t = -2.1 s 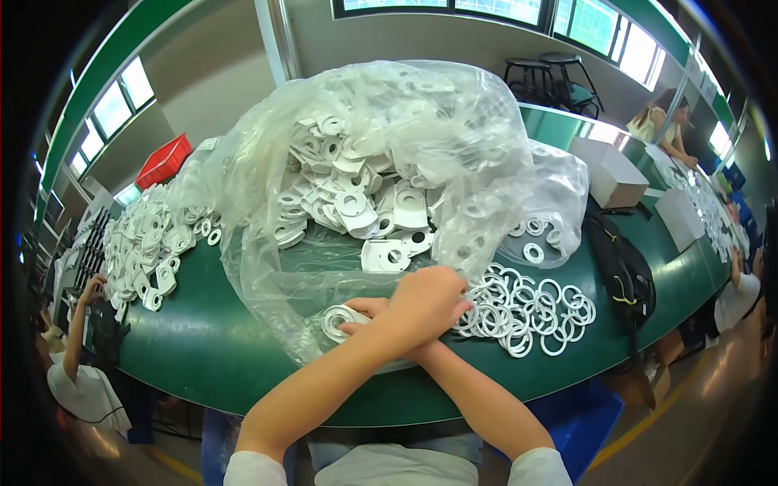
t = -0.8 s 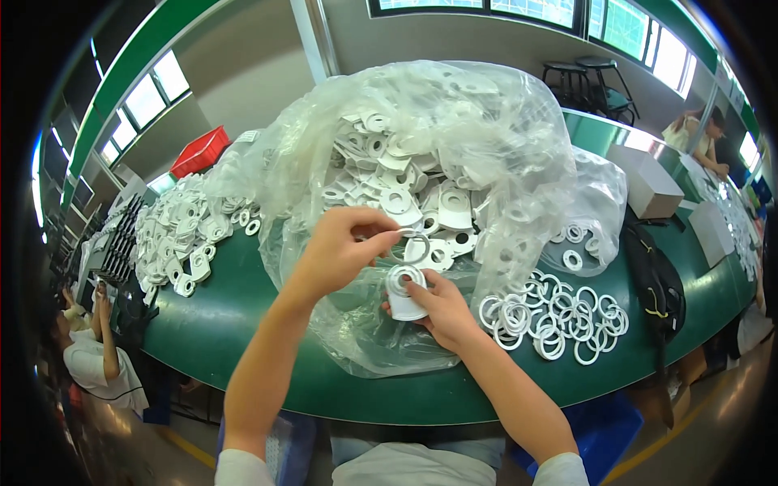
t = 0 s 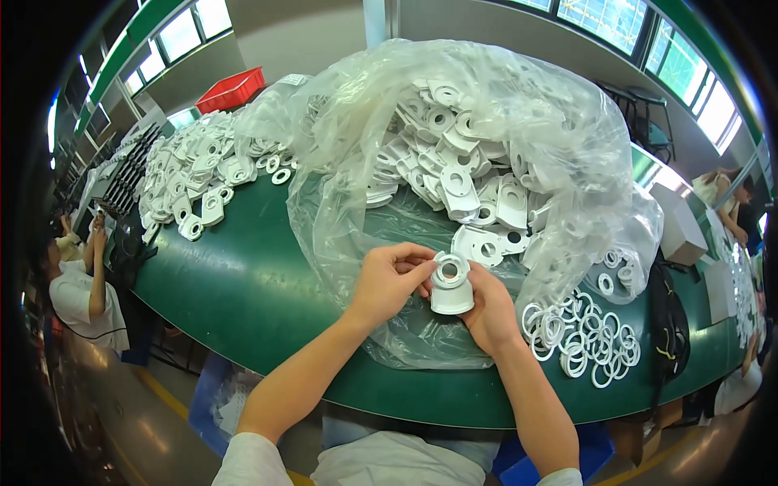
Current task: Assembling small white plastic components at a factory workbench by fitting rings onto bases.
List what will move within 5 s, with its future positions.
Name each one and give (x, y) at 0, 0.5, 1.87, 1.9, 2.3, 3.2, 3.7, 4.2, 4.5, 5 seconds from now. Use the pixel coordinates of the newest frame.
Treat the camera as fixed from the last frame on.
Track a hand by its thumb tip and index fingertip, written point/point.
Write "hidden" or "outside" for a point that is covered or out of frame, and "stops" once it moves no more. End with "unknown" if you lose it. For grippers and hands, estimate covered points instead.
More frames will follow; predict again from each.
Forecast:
white plastic base: (451, 287) (451, 288) (456, 289) (455, 290) (443, 309) (212, 207) hidden hidden hidden hidden
thin white plastic ring: (450, 270) (451, 271) (454, 276) (454, 276) (439, 293) hidden hidden hidden hidden hidden
white plastic base: (478, 245) (478, 245) (478, 245) (478, 245) (478, 245) (478, 245) (478, 245) (460, 228) (442, 277) (440, 296)
small white plastic washer: (605, 284) (605, 284) (605, 284) (605, 284) (605, 284) (605, 284) (605, 284) (602, 278) (605, 268) (440, 269)
left hand: (433, 265)/(437, 257) (434, 268)/(435, 258) (436, 273)/(443, 263) (435, 273)/(443, 261) (440, 277)/(440, 273) (205, 207)/(203, 205) (444, 251)/(452, 233) (457, 248)/(460, 222) (444, 278)/(449, 253) (442, 273)/(456, 266)
right hand: (471, 269)/(450, 260) (449, 287)/(452, 258) (462, 274)/(445, 274) (462, 273)/(445, 275) (449, 282)/(436, 296) (459, 285)/(442, 316) (473, 284)/(456, 289) (601, 284)/(610, 274) (598, 276)/(605, 265) (466, 296)/(452, 270)

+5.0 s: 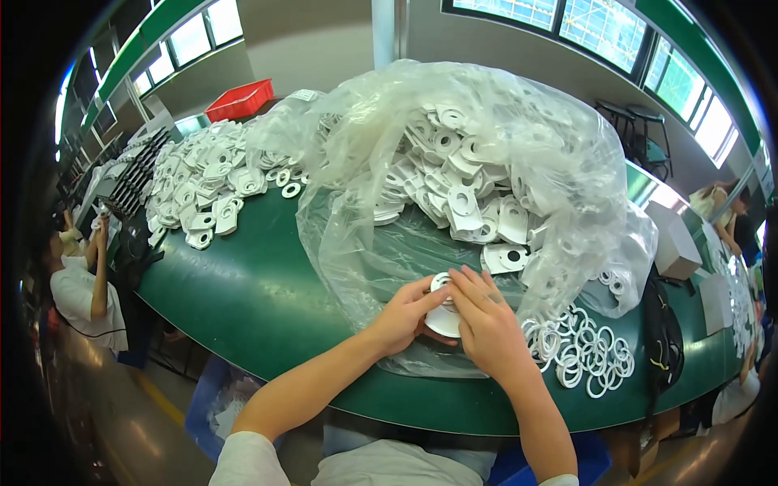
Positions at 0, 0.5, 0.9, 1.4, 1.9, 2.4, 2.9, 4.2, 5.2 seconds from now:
small white plastic washer: (442, 284) (454, 289) (451, 288) (447, 287) (447, 288) (443, 288) (448, 290) (451, 296) (457, 302)
thin white plastic ring: hidden hidden hidden hidden hidden (583, 288) (461, 249) (450, 295) (458, 298)
left hand: (444, 288)/(457, 282) (441, 293)/(447, 282) (500, 316)/(514, 305) (521, 331)/(536, 326) (552, 327)/(552, 320) (579, 291)/(576, 290) (468, 234)/(477, 223) (445, 287)/(444, 279) (443, 289)/(447, 283)
right hand: (466, 310)/(454, 286) (460, 295)/(460, 270) (459, 298)/(459, 279) (445, 290)/(448, 269) (444, 297)/(439, 277) (444, 292)/(439, 275) (454, 292)/(446, 277) (458, 326)/(452, 278) (453, 319)/(460, 273)

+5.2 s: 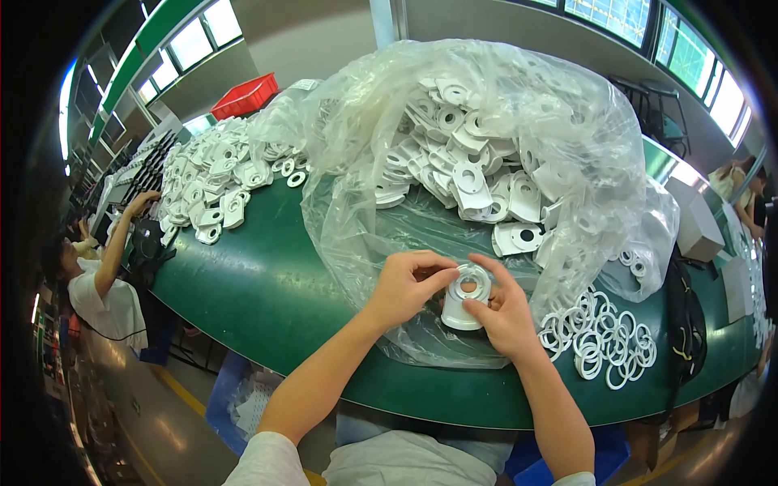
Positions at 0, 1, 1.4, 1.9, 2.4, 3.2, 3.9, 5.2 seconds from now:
white plastic base: (466, 298) (470, 296) (464, 308) (466, 294) (306, 242) hidden hidden hidden
small white plastic washer: (469, 286) (469, 284) (465, 297) (465, 283) (294, 239) hidden hidden hidden
thin white plastic ring: (470, 282) (470, 281) (465, 293) (465, 281) (294, 239) hidden hidden hidden
white plastic base: (472, 186) (472, 186) (472, 186) (472, 186) (472, 186) (465, 183) (493, 262) (461, 271)
left hand: (454, 272)/(459, 266) (459, 277)/(467, 261) (460, 284)/(462, 283) (460, 288)/(467, 264) (282, 230)/(287, 232) (464, 206)/(468, 194) (555, 316)/(569, 308) (609, 267)/(606, 264)
right hand: (465, 304)/(473, 255) (483, 273)/(465, 284) (475, 283)/(463, 300) (493, 267)/(459, 284) (496, 273)/(467, 290) (472, 276)/(453, 285) (503, 263)/(485, 252) (458, 275)/(453, 262)

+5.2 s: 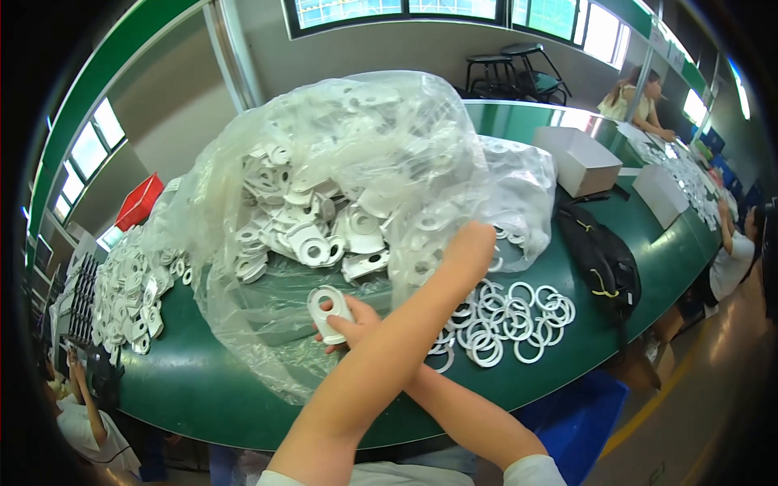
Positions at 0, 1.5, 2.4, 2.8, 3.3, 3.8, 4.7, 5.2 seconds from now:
white plastic base: (329, 313) (327, 316) (319, 322) (320, 326) (321, 327) (320, 325) (317, 334) (317, 348)
small white plastic washer: hidden (339, 300) (335, 304) (336, 309) (336, 311) (337, 309) (336, 319) (336, 334)
thin white plastic ring: hidden (300, 302) (333, 303) (336, 308) (336, 310) (336, 308) (336, 315) (335, 333)
left hand: (487, 247)/(483, 246) (288, 295)/(295, 298) (318, 304)/(322, 299) (317, 304)/(317, 291) (321, 308)/(327, 304) (321, 308)/(325, 304) (327, 312)/(331, 301) (324, 315)/(327, 313)
right hand: (327, 317)/(322, 307) (350, 299)/(335, 298) (346, 301)/(330, 303) (340, 320)/(332, 303) (341, 326)/(331, 304) (342, 323)/(333, 305) (344, 306)/(334, 316) (341, 319)/(341, 339)

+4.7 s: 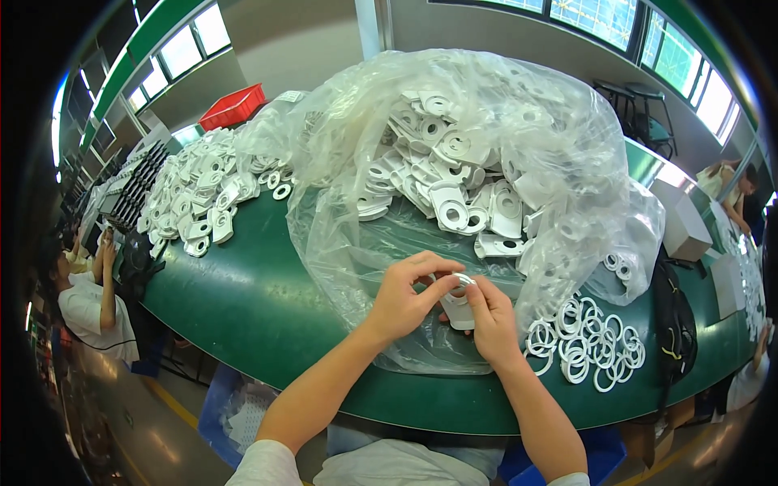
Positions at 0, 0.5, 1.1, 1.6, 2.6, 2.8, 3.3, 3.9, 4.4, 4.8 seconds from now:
white plastic base: (459, 303) (451, 316) (474, 294) (468, 299) (466, 306) (434, 277) (433, 274) stops
small white plastic washer: (458, 290) (450, 305) hidden hidden hidden hidden (431, 268) stops
thin white plastic ring: (459, 287) (450, 304) hidden hidden hidden hidden (431, 268) stops
left hand: (453, 281)/(459, 271) (448, 282)/(450, 281) (456, 299)/(467, 288) (452, 304)/(467, 286) (455, 304)/(455, 296) (437, 293)/(437, 270) (407, 262)/(416, 245) (410, 272)/(415, 242) (416, 271)/(418, 244) (414, 263)/(417, 251)
right hand: (473, 281)/(453, 286) (462, 292)/(449, 312) (478, 306)/(476, 284) (477, 301)/(474, 290) (471, 305)/(472, 298) (454, 280)/(453, 277) (447, 285)/(447, 269) (441, 284)/(448, 270) (438, 283)/(447, 269) (438, 277)/(440, 266)

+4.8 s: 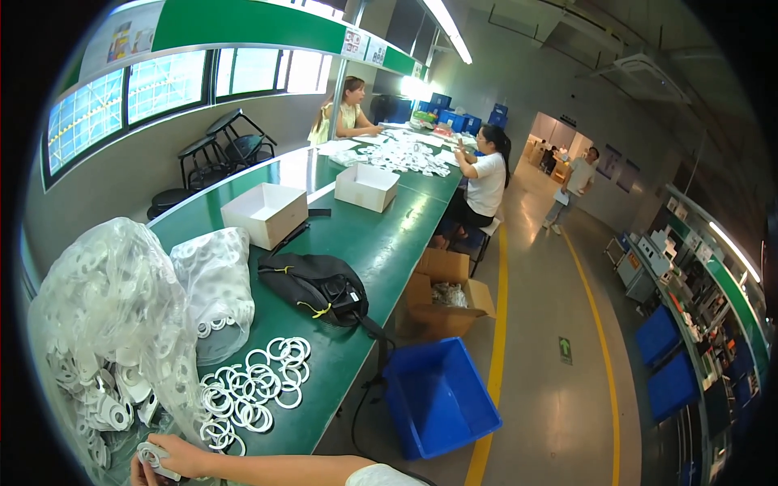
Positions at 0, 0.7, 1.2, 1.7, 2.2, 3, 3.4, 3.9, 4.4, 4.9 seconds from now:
white plastic base: (157, 459) (159, 459) (167, 459) (165, 460) (173, 457) (168, 459) hidden hidden hidden hidden
white plastic base: (113, 412) (113, 412) (113, 412) (113, 412) (113, 412) (113, 412) (113, 412) (113, 412) (153, 425) (162, 438)
left hand: (148, 463)/(143, 452) (148, 462)/(147, 455) (152, 465)/(154, 457) (149, 462)/(148, 454) (155, 458)/(157, 451) (169, 464)/(151, 445) unknown
right hand: (158, 460)/(153, 451) (161, 462)/(156, 451) (156, 447)/(160, 450) (159, 447)/(153, 447) (169, 445)/(160, 443) (175, 456)/(159, 441) (170, 450)/(166, 450) (174, 456)/(171, 458) (164, 459)/(144, 412) (159, 443)/(154, 435)

